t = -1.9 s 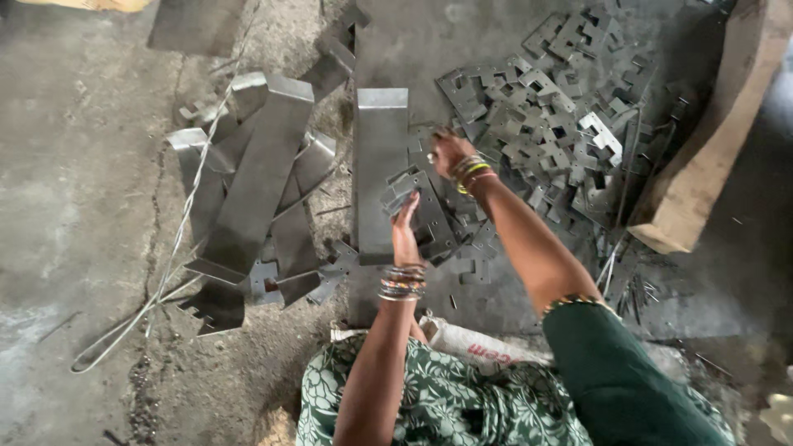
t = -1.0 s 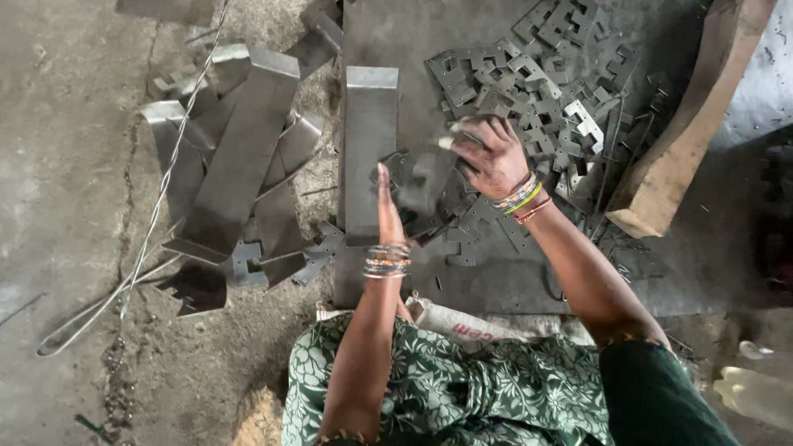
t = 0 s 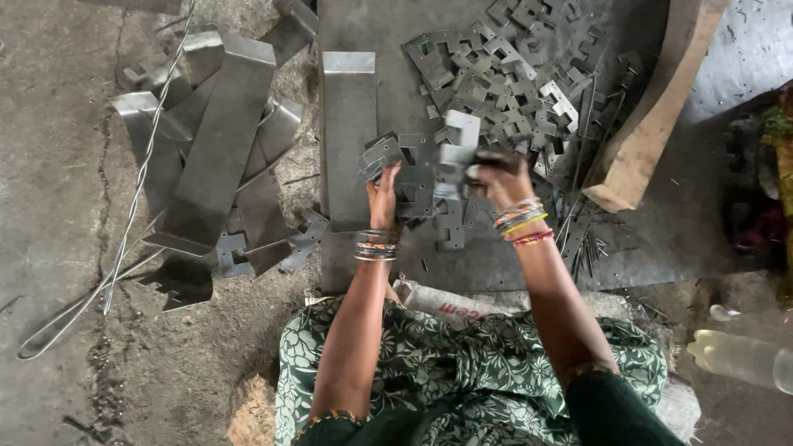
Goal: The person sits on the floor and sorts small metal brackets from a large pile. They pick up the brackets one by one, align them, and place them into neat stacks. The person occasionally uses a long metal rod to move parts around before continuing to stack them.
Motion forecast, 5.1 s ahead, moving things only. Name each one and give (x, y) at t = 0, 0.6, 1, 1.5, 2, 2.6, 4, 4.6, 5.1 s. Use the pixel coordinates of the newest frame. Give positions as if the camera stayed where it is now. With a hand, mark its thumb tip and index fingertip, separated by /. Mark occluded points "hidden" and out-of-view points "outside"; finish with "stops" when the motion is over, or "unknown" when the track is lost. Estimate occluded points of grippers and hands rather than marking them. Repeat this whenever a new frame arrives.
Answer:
left hand: (394, 161)/(404, 149) (405, 163)/(391, 160) (393, 164)/(380, 162) (378, 152)/(387, 147) (388, 160)/(383, 164) (390, 156)/(394, 151) (403, 159)/(413, 152) (410, 161)/(401, 157) (400, 153)/(406, 141)
right hand: (473, 166)/(474, 151) (458, 145)/(475, 134) (450, 151)/(471, 131) (465, 141)/(465, 119) (428, 160)/(456, 139) (458, 145)/(459, 136) (468, 184)/(476, 171) (470, 199)/(483, 185) (438, 170)/(431, 152)

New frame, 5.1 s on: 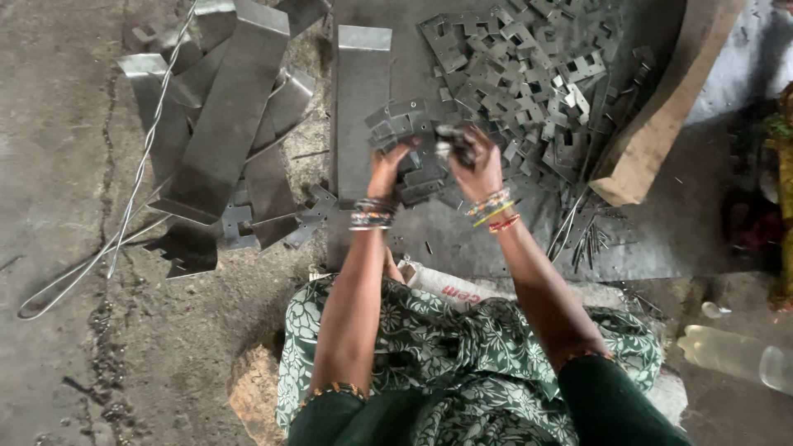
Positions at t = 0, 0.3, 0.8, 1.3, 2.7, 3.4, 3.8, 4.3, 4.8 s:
stack of notched metal brackets: (409, 146) (391, 130) (389, 163) (361, 169) (368, 52) stops
stack of notched metal brackets: hidden hidden hidden hidden hidden hidden hidden (403, 156) (381, 156)
left hand: (412, 134)/(417, 123) (403, 143)/(382, 133) (392, 189)/(379, 152) (333, 132)/(327, 122) (392, 179)/(385, 151) (409, 145)/(397, 148) (419, 139)/(411, 145) (418, 132)/(416, 149) (401, 121)/(380, 126)
right hand: (448, 154)/(443, 135) (404, 155)/(437, 114) (377, 184)/(400, 131) (372, 190)/(382, 137) (458, 162)/(451, 138) (467, 175)/(448, 162) (462, 173)/(434, 156) (470, 165)/(440, 151) (448, 168)/(429, 141)

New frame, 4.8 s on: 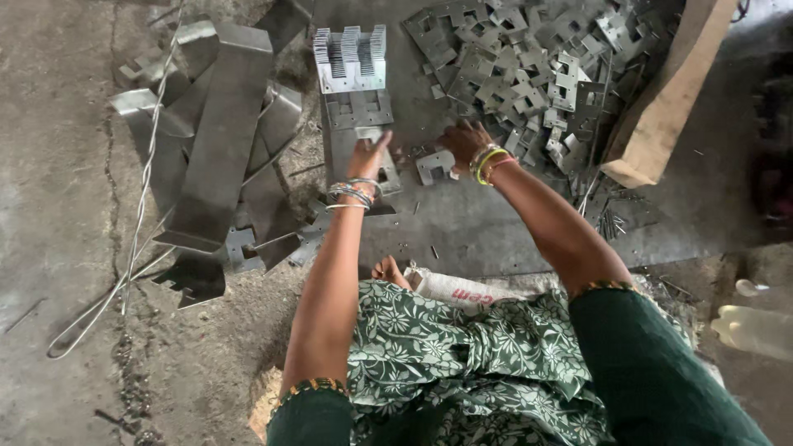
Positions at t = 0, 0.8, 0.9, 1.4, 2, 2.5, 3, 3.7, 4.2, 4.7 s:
stack of notched metal brackets: (378, 161) (365, 148) (367, 148) (379, 169) (413, 194) (440, 200) (437, 191) (431, 169) (425, 185) (434, 187)
left hand: (393, 124)/(374, 131) (364, 104)/(370, 114) (362, 103)/(371, 115) (369, 128)/(382, 139) (421, 167)/(425, 165) (441, 168)/(443, 184) (441, 177)/(448, 179) (421, 158)/(439, 157) (410, 150)/(434, 162) (423, 146)/(450, 162)
right hand: (447, 166)/(425, 140) (399, 227)/(390, 190) (402, 241)/(392, 202) (497, 215)/(500, 207) (496, 185)/(506, 157) (502, 200)/(486, 170) (540, 167)/(546, 132) (491, 193)/(492, 185) (483, 176)/(481, 156) (504, 177)/(529, 173)

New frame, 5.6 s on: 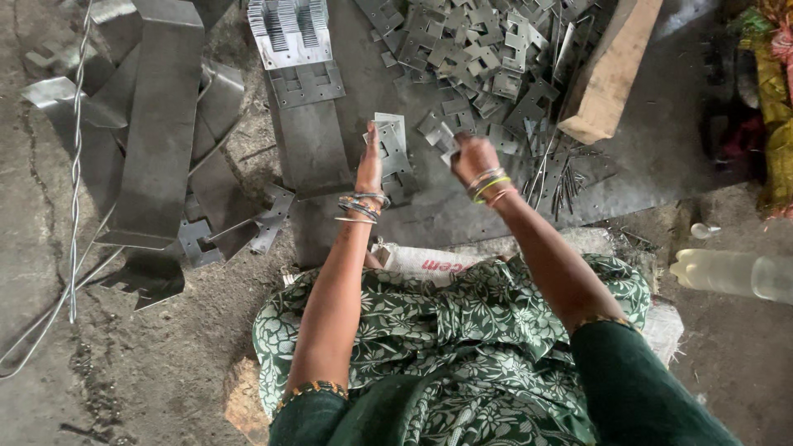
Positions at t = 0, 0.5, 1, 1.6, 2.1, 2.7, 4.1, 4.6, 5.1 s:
left hand: (366, 114)/(379, 113) (353, 112)/(405, 126) (354, 114)/(387, 122) (398, 138)/(389, 122) (399, 134)/(385, 120) (403, 130)/(391, 118) (367, 113)/(391, 112) (380, 115)/(395, 123) (372, 114)/(391, 115)
right hand: (449, 150)/(448, 141) (439, 139)/(453, 106) (462, 119)/(472, 102) (459, 124)/(470, 104) (461, 124)/(474, 111) (484, 122)/(469, 107) (445, 129)/(455, 117) (441, 138)/(468, 125) (470, 148)/(485, 128)

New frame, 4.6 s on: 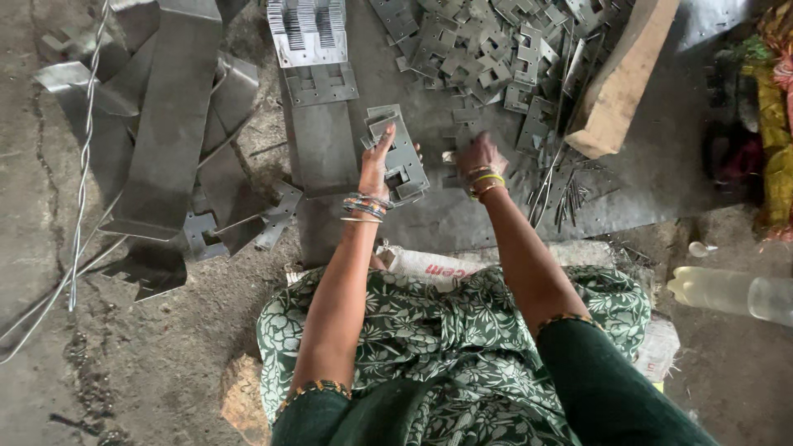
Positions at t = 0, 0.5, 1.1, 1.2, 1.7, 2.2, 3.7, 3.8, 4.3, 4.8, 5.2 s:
stack of notched metal brackets: (398, 154) (399, 154) (396, 153) (400, 155) (402, 153) (400, 159) (420, 182) (427, 185) (412, 182) stops
left hand: (392, 120)/(405, 129) (384, 118)/(402, 120) (398, 131)/(406, 134) (388, 128)/(408, 135) (384, 126)/(410, 131) (394, 129)/(403, 128) (387, 126)/(407, 122) (402, 123)/(410, 127) (331, 87)/(324, 65) (330, 109)/(316, 57) (321, 58)/(322, 37)
right hand: (449, 146)/(476, 134) (477, 158)/(492, 139) (480, 158)/(479, 141) (470, 147)/(471, 132) (470, 143)/(482, 139) (444, 160)/(451, 151) (431, 198)/(435, 157) (429, 198)/(429, 166) (424, 197)/(425, 171) stops

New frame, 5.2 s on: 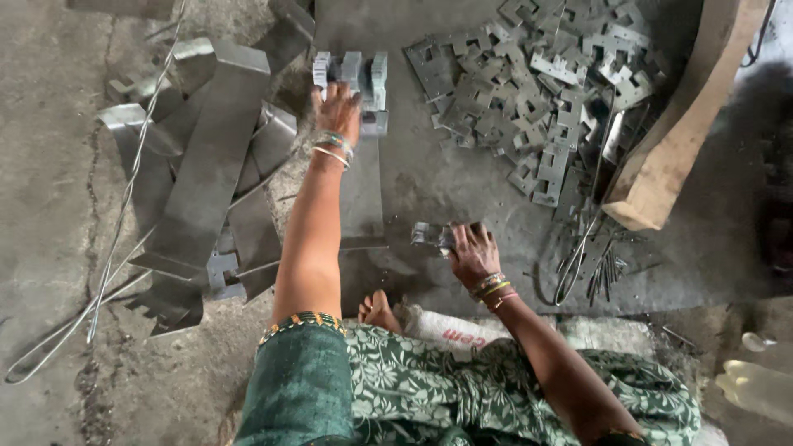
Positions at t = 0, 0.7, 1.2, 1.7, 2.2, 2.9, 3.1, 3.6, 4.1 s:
stack of notched metal brackets: (437, 235) (362, 180) (352, 106) stops
long looped metal rod: (589, 229) (589, 229) (589, 229) (587, 216) (628, 159) (640, 153) (594, 149) (617, 176) (555, 212)
left hand: (359, 110)/(363, 90) (372, 255)/(359, 240) (380, 289)/(372, 262) (431, 304)/(430, 252) (438, 270)/(432, 235) (436, 280)/(430, 241) (428, 272)/(433, 235) (439, 271)/(433, 232) (439, 276)/(435, 235)
right hand: (450, 254)/(453, 227) (379, 195)/(370, 156) (356, 123)/(344, 71) (557, 234)/(584, 229) (559, 186)/(585, 192) (606, 145)/(569, 158) (517, 155)/(545, 167) (552, 178)/(588, 179) (484, 235)/(505, 226)

